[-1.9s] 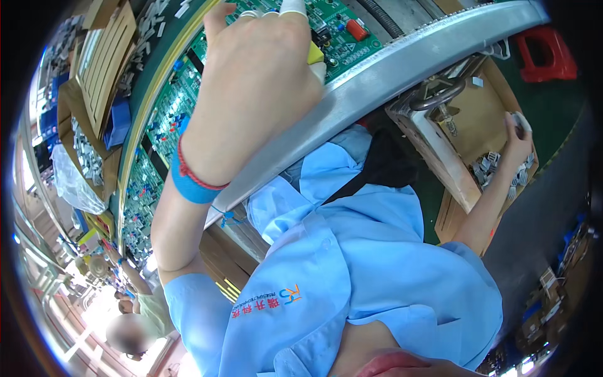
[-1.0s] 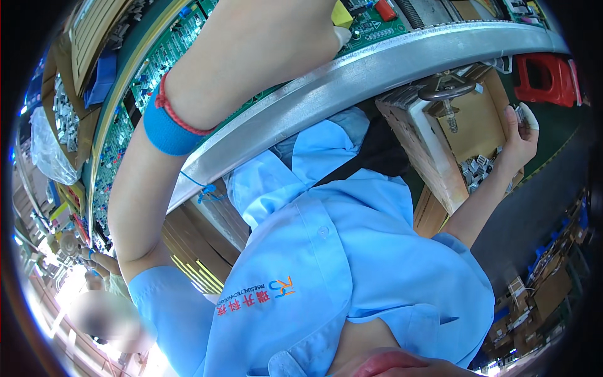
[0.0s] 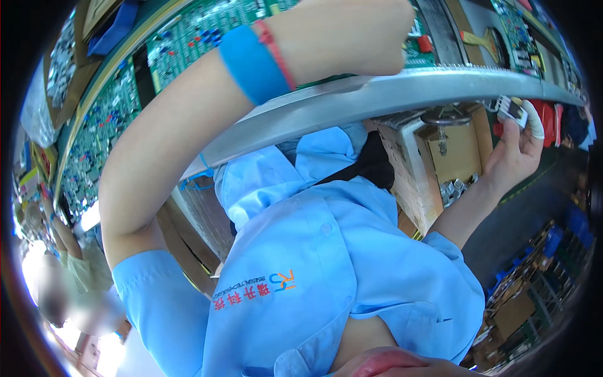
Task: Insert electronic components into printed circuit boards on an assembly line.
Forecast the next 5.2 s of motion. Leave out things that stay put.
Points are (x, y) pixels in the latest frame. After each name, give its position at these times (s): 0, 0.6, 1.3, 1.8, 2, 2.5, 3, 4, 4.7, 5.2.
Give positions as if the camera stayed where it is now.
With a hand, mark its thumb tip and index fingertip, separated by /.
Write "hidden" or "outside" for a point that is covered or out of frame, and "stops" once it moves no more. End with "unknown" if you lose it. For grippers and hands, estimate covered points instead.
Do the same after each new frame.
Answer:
yellow-taped transformer: (405, 29) (427, 25) (427, 25) (427, 25) (427, 25) (427, 25) (427, 25) (427, 25) hidden hidden
finned heat sink with black transistor: (511, 109) (220, 95) (227, 81) (237, 61) (235, 63) (236, 68) (236, 68) hidden hidden hidden
yellow-taped transformer: hidden hidden hidden hidden hidden hidden (101, 244) outside (250, 7) (210, 3)
left hand: (383, 46)/(359, 40) (112, 172)/(90, 147) (136, 203)/(120, 190) (145, 230)/(136, 227) (145, 250)/(143, 248) (150, 242)/(147, 240) (95, 249)/(94, 233) (231, 73)/outside (227, 71)/outside (234, 58)/outside
right hand: (507, 115)/(526, 104) (243, 101)/(210, 83) (245, 83)/(215, 73) (259, 50)/(226, 46) (256, 54)/(222, 45) (248, 40)/(208, 30) (275, 13)/(253, 5) (293, 9)/(291, 17) outside outside

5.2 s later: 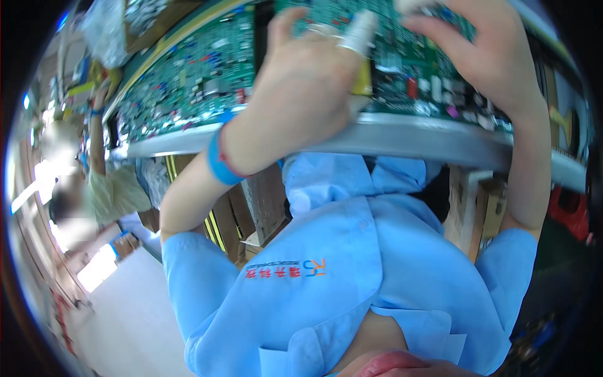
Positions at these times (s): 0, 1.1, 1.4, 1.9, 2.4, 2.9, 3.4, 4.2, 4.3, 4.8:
yellow-taped transformer: hidden (517, 102) (538, 109) (543, 107) stops
yellow-taped transformer: (361, 79) (357, 76) (435, 78) (455, 65) stops
green circuit board: (481, 75) (486, 54) (512, 66) (520, 65) stops
green circuit board: (382, 61) (344, 44) (411, 42) (455, 39) stops
green circuit board: (212, 71) (229, 70) (236, 67) (244, 65) (279, 56) (289, 56) stops
green circuit board: hidden (165, 101) (172, 96) (189, 85) (213, 77) (219, 76) stops
short white pin connector: hidden hidden hidden hidden hidden hidden hidden (215, 48) (216, 47) (236, 82)
left hand: (341, 86)/(365, 20) (155, 89)/(145, 79) (172, 74)/(166, 69) (183, 75)/(179, 60) (215, 61)/(207, 43) outside (237, 2)/outside (218, 50)/(220, 43) (219, 52)/(223, 45) (242, 89)/(238, 95)
right hand: (416, 30)/(422, 18) (320, 126)/(309, 111) (375, 105)/(367, 95) (383, 92)/(374, 77) (426, 90)/(419, 80) (417, 25)/(413, 13) outside (280, 13)/(284, 11) (280, 13)/(284, 11) outside

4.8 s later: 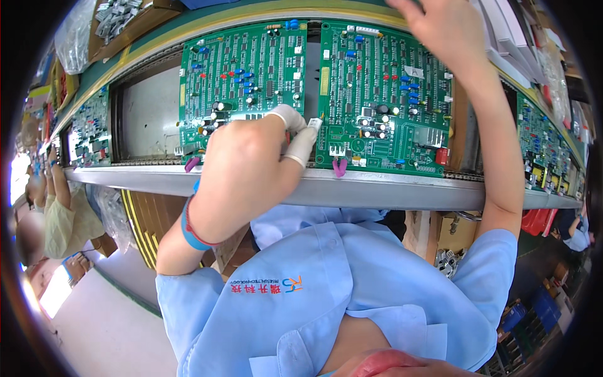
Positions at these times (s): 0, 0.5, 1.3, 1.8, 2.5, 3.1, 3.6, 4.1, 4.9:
short white pin connector: (314, 124) (324, 131) (336, 138) stops
long white pin connector: hidden hidden hidden (431, 10) (218, 28) (223, 35) stops
short white pin connector: hidden hidden hidden hidden (164, 83) (179, 117) (200, 133) (196, 137) hidden
left hand: (311, 135)/(296, 140) (320, 131)/(299, 144) outside outside (151, 73)/(157, 60) (176, 127)/(176, 121) (190, 137)/(184, 141) (189, 138)/(182, 143) (137, 1)/outside
right hand: outside (429, 0)/outside (434, 5)/(429, 1) (435, 11)/(429, 3) (220, 27)/(231, 18) (223, 33)/(236, 24) (359, 13)/outside (487, 1)/outside (512, 14)/(507, 6)

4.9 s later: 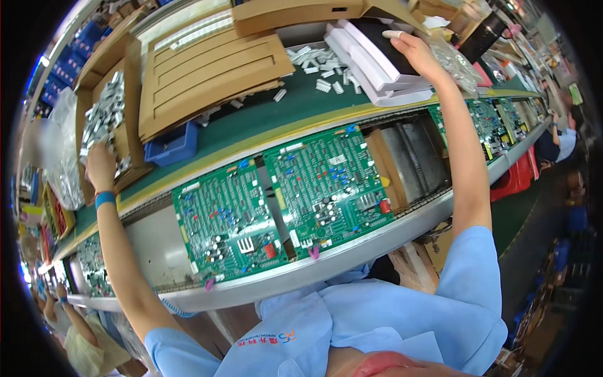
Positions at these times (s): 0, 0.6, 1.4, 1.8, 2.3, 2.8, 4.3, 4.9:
black box relay: hidden (416, 56) (425, 43) (322, 222) (319, 218) hidden hidden (336, 215)
small aluminum heat sink: hidden hidden (152, 166) (248, 203) (268, 215) (290, 217) (313, 225) (320, 226)
left hand: (108, 148)/(104, 138) (96, 162)/(90, 157) (148, 175)/(143, 157) (242, 206)/(244, 186) (261, 224)/(262, 205) (285, 229)/(282, 217) (306, 236)/(308, 222) (104, 154)/(106, 146)
right hand: (391, 40)/(385, 34) (413, 60)/(403, 47) (427, 45)/(426, 31) (328, 231)/(323, 216) (326, 223)/(323, 214) (330, 225)/(319, 213) (342, 165)/(334, 152) (345, 158)/(333, 147)

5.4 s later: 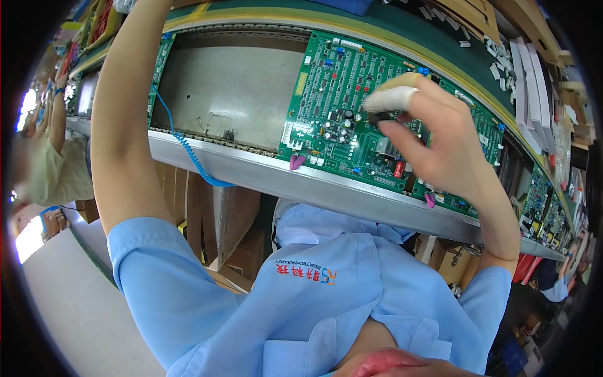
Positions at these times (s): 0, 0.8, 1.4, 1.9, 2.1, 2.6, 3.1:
black box relay: (379, 117) (344, 124) (322, 130) stops
small aluminum heat sink: hidden (270, 63) (296, 118) (304, 132) (306, 132) (311, 131) (316, 131)
left hand: outside (262, 76)/(258, 57) (280, 118)/(282, 105) (287, 134)/(294, 123) (282, 136)/(294, 125) (277, 125)/(294, 118) outside
right hand: (390, 122)/(377, 105) (332, 133)/(321, 122) (378, 129)/(368, 106) (435, 138)/(434, 120) (443, 138)/(439, 120) (449, 137)/(443, 119) (487, 113)/(488, 100)

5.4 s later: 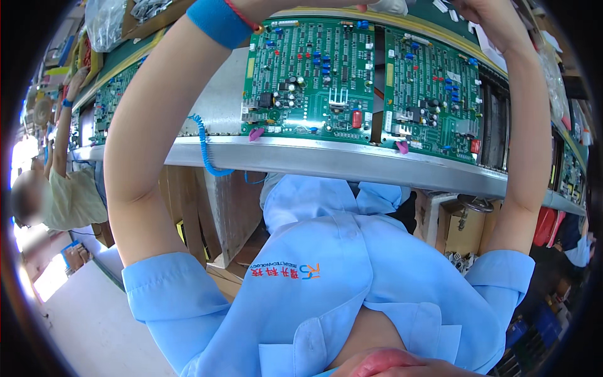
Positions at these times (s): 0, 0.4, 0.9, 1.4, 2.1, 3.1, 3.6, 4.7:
bunch of black and blue capacitors: hidden (481, 65) (452, 127) (431, 129) (428, 130) (433, 130) hidden hidden
white rectangular component: hidden hidden (332, 65) (358, 100) (359, 96) (353, 91) (377, 110) hidden
left hand: (406, 9)/outside outside (314, 63)/(327, 39) (352, 103)/(356, 88) (355, 104)/(357, 85) (352, 97)/(339, 91) (368, 117)/(371, 96) (442, 137)/(436, 137)
right hand: outside (483, 48)/(454, 33) (460, 126)/(441, 109) (431, 144)/(435, 130) (431, 142)/(437, 132) (437, 138)/(438, 122) (458, 125)/(460, 102) (500, 141)/(508, 125)

